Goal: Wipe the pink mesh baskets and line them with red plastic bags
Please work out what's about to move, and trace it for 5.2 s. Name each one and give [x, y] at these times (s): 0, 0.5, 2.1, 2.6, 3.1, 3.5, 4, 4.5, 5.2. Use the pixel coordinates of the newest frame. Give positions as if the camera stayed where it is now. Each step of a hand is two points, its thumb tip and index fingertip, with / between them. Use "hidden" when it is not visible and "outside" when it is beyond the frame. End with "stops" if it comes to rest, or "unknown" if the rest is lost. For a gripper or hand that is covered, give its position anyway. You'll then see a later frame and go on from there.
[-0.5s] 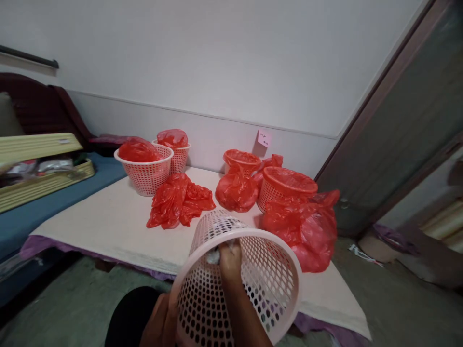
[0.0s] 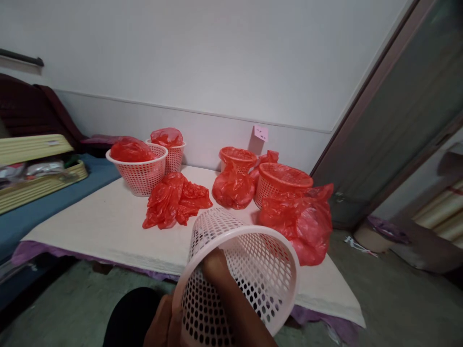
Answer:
pink mesh basket: hidden [231, 275] [235, 279] [228, 266] [222, 268] [220, 275] [225, 265] [224, 279] [218, 267]
brown and white striped cloth: [205, 261] [198, 269] [204, 269] [196, 302] [177, 295] [195, 268] [191, 304] [185, 295] [192, 313]

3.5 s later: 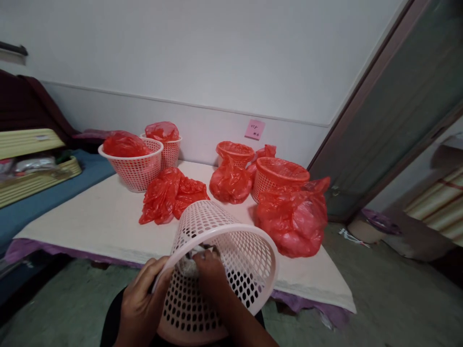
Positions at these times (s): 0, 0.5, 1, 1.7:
pink mesh basket: [215, 268] [220, 258] [220, 272] [213, 260]
brown and white striped cloth: [191, 262] [187, 297] [181, 288] [189, 305]
left hand: [169, 271]/[172, 261] [175, 240]/[175, 238] [162, 275]/[165, 265] [169, 242]/[172, 234]
right hand: [200, 268]/[195, 260] [189, 315]/[185, 301] [187, 293]/[182, 283] [204, 325]/[198, 316]

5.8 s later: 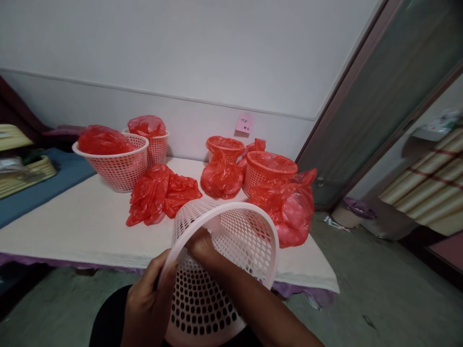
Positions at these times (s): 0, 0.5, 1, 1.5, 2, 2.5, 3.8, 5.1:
pink mesh basket: [219, 265] [221, 268] [221, 271] [213, 267] [212, 258] [210, 251] [210, 243] [207, 243]
brown and white striped cloth: hidden hidden hidden [188, 259] [198, 292] [174, 288] [184, 287] [179, 285]
left hand: [174, 263]/[175, 249] [178, 265]/[181, 253] [177, 264]/[180, 251] [164, 257]/[167, 245] [162, 242]/[165, 233] [162, 265]/[162, 254] [170, 261]/[163, 247] [158, 258]/[153, 245]

